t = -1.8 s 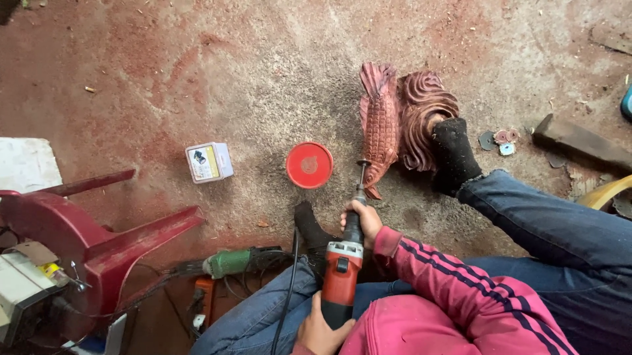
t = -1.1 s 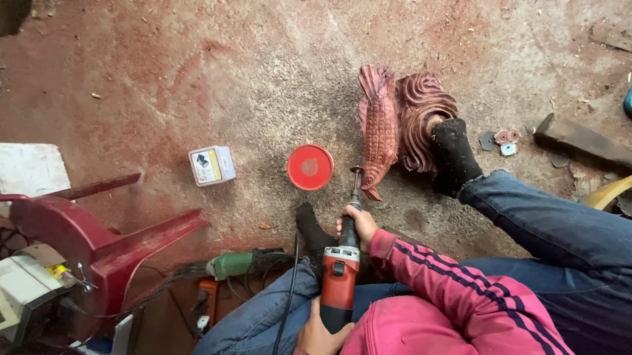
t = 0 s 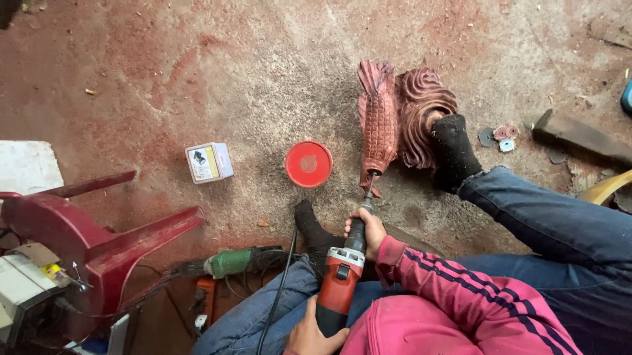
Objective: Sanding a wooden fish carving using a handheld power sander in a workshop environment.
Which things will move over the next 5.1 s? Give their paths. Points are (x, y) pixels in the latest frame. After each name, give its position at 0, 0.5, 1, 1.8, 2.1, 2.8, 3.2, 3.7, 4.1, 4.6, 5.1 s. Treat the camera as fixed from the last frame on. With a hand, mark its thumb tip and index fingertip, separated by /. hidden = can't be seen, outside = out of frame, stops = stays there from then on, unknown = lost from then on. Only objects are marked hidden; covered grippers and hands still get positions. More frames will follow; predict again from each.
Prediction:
red and black power sander: (346, 263) (353, 246) (359, 225) (371, 192) (369, 189) (383, 190) (389, 186) (390, 184) (383, 188) (378, 179) (377, 178)
left hand: (346, 327)/(318, 296) (356, 309)/(330, 281) (367, 285)/(338, 258) (370, 248)/(348, 224) (373, 245)/(350, 222) (382, 245)/(360, 221) (381, 240)/(362, 214) (390, 240)/(366, 218) (388, 247)/(362, 227) (385, 236)/(361, 219) (388, 234)/(359, 216)
right hand: (352, 214)/(352, 218) (358, 197)/(358, 199) (361, 175)/(361, 179) (383, 148)/(383, 151) (376, 144)/(377, 146) (397, 144)/(393, 138) (408, 141)/(403, 135) (402, 135)/(402, 132) (391, 141)/(396, 137) (386, 129)/(390, 123) (381, 127)/(390, 115)

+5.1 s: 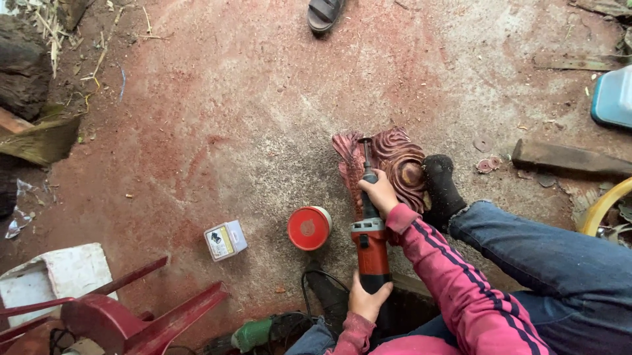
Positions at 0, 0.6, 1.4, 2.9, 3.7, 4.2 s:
red and black power sander: (368, 230) (372, 239) (354, 263) (360, 292) (349, 278) (327, 289)
left hand: (390, 284)/(363, 268) (391, 295)/(365, 277) (358, 323)/(339, 300) outside/(333, 325) (346, 339)/(323, 308) (342, 321)/(330, 295)
right hand: (359, 185)/(368, 172) (363, 194)/(373, 176) (359, 218)/(363, 217) (371, 245)/(374, 245) (357, 234)/(361, 235) (349, 182)/(355, 171)

